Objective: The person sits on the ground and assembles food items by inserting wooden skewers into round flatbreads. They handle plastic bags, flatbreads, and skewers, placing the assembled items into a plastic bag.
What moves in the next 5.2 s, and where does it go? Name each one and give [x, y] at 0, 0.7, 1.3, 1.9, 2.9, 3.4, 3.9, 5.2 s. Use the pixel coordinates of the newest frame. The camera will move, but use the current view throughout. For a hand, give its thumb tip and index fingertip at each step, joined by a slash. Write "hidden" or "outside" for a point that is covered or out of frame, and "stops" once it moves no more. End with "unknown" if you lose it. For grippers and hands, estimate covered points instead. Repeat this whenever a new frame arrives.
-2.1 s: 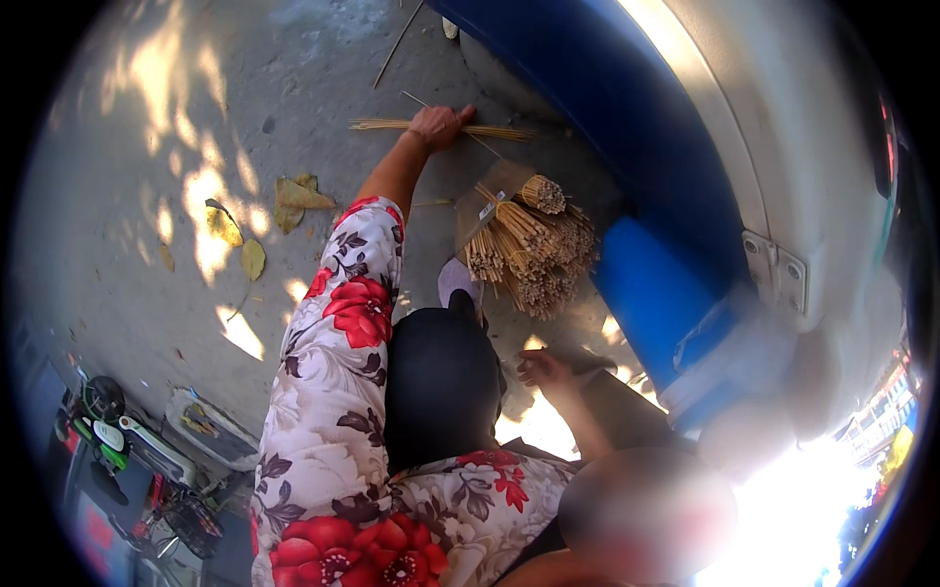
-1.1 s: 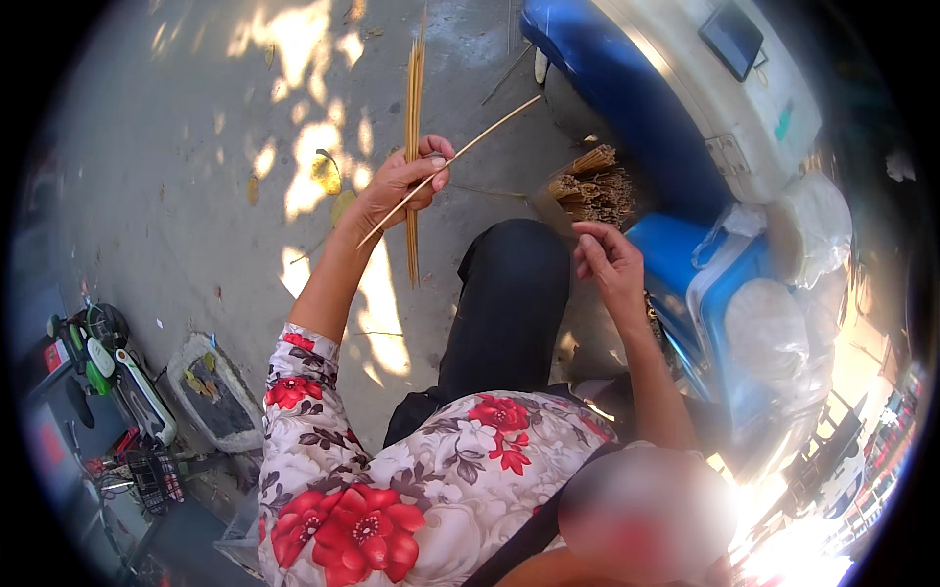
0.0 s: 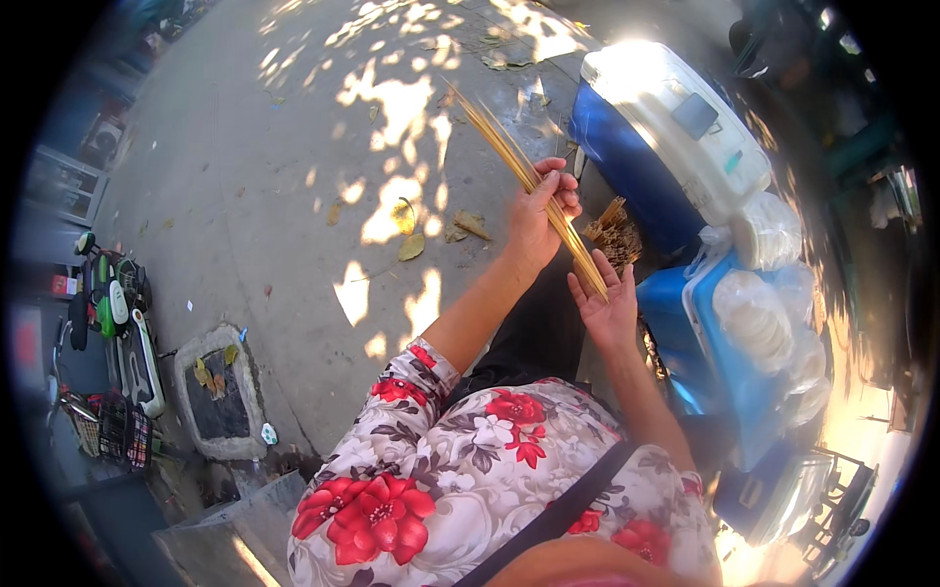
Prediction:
bunch of wooden skewers: [535, 191] [576, 245] [710, 392] [720, 366] [726, 399] [714, 374] [707, 352] [723, 320]
round flatbread with a golden patch: hidden hidden [728, 283] [726, 269] [732, 262] [726, 287] [720, 300] [746, 283]
left hand: [552, 173]/[558, 164] [583, 203]/[604, 208] [722, 314]/[735, 283] [720, 282]/[727, 264] [731, 245]/[728, 231] [728, 276]/[730, 254] [719, 287]/[722, 267] [746, 244]/[746, 242]
right hand: [627, 263]/[596, 251] [587, 302]/[575, 321] [686, 407]/[680, 396] [701, 388]/[700, 374] [685, 432]/[690, 420] [677, 411]/[690, 391] [674, 391]/[686, 372] [715, 364]/[732, 341]

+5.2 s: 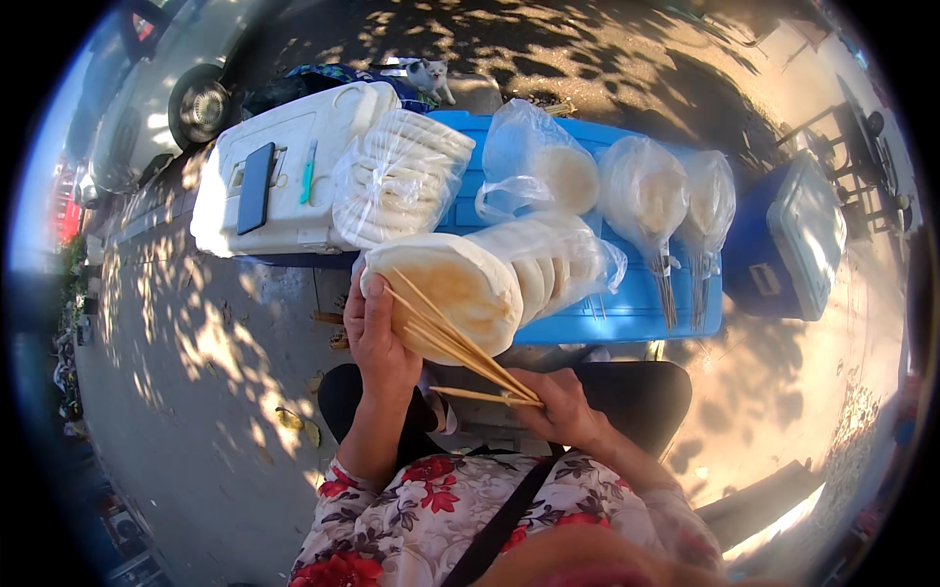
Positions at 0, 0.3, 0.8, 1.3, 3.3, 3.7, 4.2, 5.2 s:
bunch of wooden skewers: [473, 352] [528, 349] [528, 394] [558, 449] [704, 344] [704, 300] [669, 285] [618, 396]
round flatbread with a golden patch: [442, 298] [454, 354] [428, 363] [372, 335] [645, 275] [634, 224] [598, 210] [574, 186]
pale round flatbread: hidden hidden hidden hidden [458, 293] [458, 293] [458, 293] [454, 265]
clear plastic bag for skewered flatbreads: [536, 164] [536, 164] [536, 164] [536, 164] [548, 158] [544, 148] [585, 167] [570, 169]
left hand: [374, 284]/[388, 258] [392, 335]/[417, 308] [397, 377]/[390, 325] [335, 356]/[331, 320] [528, 136]/[534, 120] [554, 108]/[560, 95] [612, 136]/[616, 119] [466, 283]/[447, 248]
right hand: [514, 401]/[503, 368] [516, 426]/[510, 397] [522, 457]/[510, 432] [544, 501]/[542, 472] [695, 364]/[669, 354] [695, 305]/[668, 298] [658, 290]/[630, 286] [609, 410]/[591, 392]

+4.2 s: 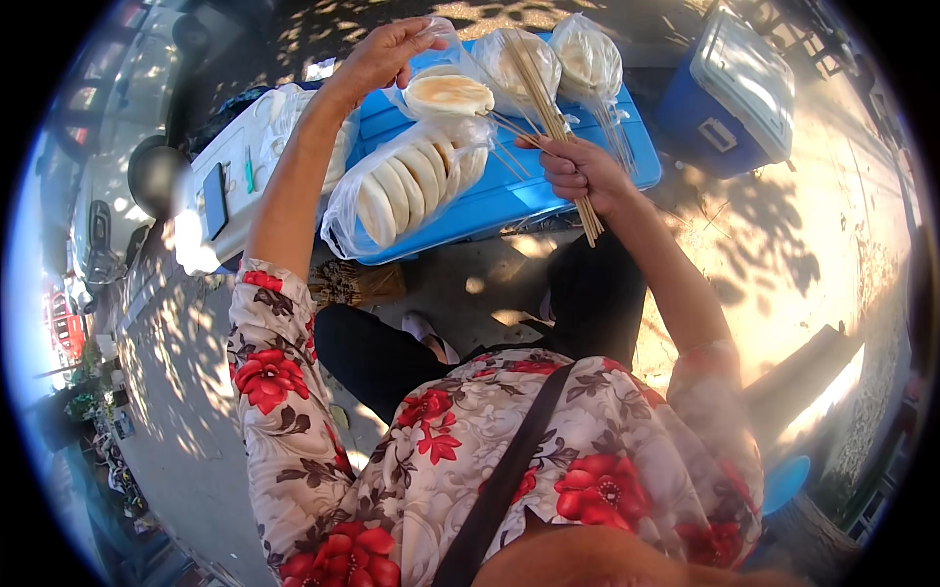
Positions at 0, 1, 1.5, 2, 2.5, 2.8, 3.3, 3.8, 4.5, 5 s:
bunch of wooden skewers: [555, 132] [542, 244] [523, 261] [516, 283] [487, 273] [475, 259] [500, 269] [513, 274] [476, 241] [498, 244]
pale round flatbread: [374, 210] [370, 193] [359, 193] [359, 212] [394, 238] [417, 247] [368, 230] [363, 223] [412, 256] [422, 251]
left hand: [434, 38]/[442, 27] [384, 205]/[360, 183] [307, 216]/[309, 192] [310, 227]/[312, 200] [354, 246]/[354, 215] [376, 251]/[375, 218] [327, 239]/[327, 211] [328, 234]/[325, 212] [388, 252]/[374, 223] [401, 243]/[390, 219]
right hand: [544, 139]/[520, 148] [537, 259]/[516, 251] [537, 333]/[519, 300] [541, 354]/[526, 322] [518, 341]/[499, 312] [496, 326]/[477, 297] [515, 331]/[500, 314] [534, 345]/[519, 311] [495, 311]/[481, 286] [533, 305]/[524, 293]

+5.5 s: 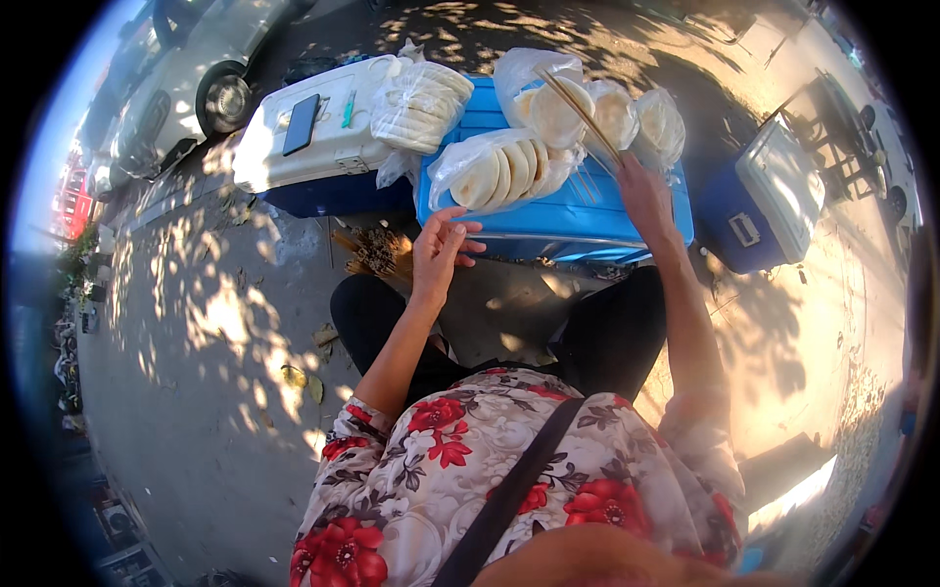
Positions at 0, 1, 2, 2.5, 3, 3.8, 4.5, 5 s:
bunch of wooden skewers: [590, 125] [536, 146] [441, 145] [478, 84] [490, 65] [454, 9] [396, 256] [501, 233]
pale round flatbread: [558, 112] [537, 106] stops
left hand: [460, 225]/[464, 211] [481, 219]/[488, 200] [450, 161]/[459, 140] [382, 122]/[386, 111] [395, 144]/[398, 127] [395, 130]/[393, 117] [406, 235]/[409, 223] [522, 260]/[541, 245]
right hand: [620, 168]/[621, 166] [562, 205]/[568, 211] [441, 165]/[430, 177] [454, 20]/[463, 26] [510, 77]/[510, 79] [466, 26]/[468, 33] [434, 275]/[432, 312] [521, 303]/[518, 318]

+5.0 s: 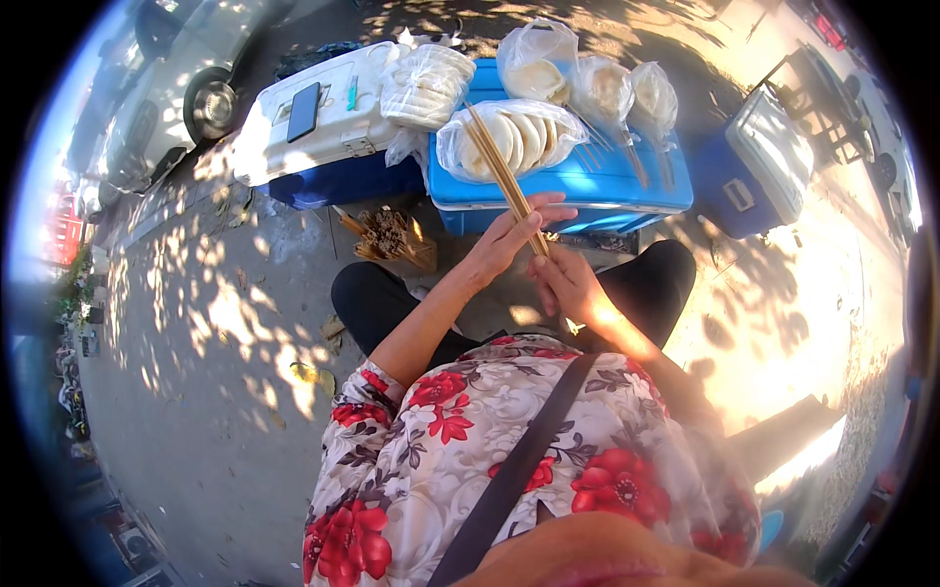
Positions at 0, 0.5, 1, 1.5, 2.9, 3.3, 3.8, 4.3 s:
bunch of wooden skewers: [513, 194] [567, 235] [586, 219] [580, 226] [545, 194] [534, 180] [569, 228] [561, 224]
pale round flatbread: [479, 145] [487, 129] [478, 114] [462, 130] [499, 173] [509, 178] [443, 154] [459, 162]
left hand: [538, 213]/[552, 202] [502, 152]/[482, 108] [475, 129]/[467, 88] [445, 130]/[440, 118] [484, 166]/[469, 144] [493, 172]/[477, 149] [434, 153]/[418, 135] [451, 160]/[431, 140]
right hand: [537, 259]/[535, 275] [586, 273]/[560, 264] [583, 266]/[570, 251] [584, 286]/[573, 264] [552, 262]/[544, 237] [539, 244]/[533, 220] [579, 305]/[567, 272] [578, 292]/[567, 263]

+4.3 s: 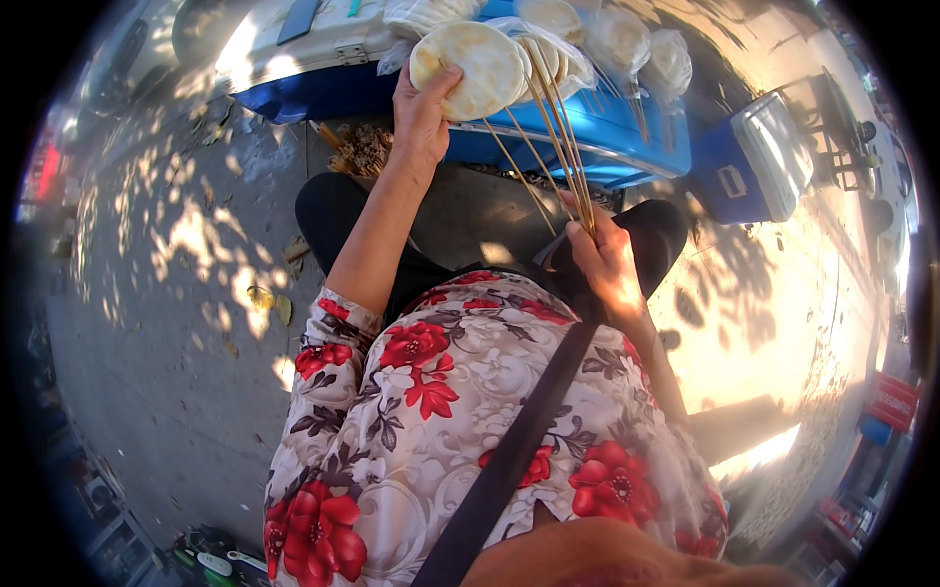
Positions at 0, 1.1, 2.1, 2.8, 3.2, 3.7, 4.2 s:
bunch of wooden skewers: [567, 154] [562, 116] [609, 27] [576, 170] [575, 95] [569, 59] [569, 73]
pale round flatbread: [468, 70] [530, 106] [562, 7] [558, 14] stops
round flatbread with brown spots: [513, 65] [513, 65] [508, 73] [494, 56] [460, 59] [461, 111] [471, 103]
left hand: [458, 70]/[439, 49] [522, 107]/[501, 78] [523, 99]/[496, 52] [480, 60]/[484, 26] [424, 65]/[427, 49] [429, 113]/[440, 106] [442, 103]/[451, 96]
right hand: [574, 227]/[566, 196] [560, 184]/[551, 170] [605, 60]/[601, 60] [579, 191]/[562, 187] [569, 136]/[561, 138] [559, 103]/[547, 104] [567, 94]/[556, 95]

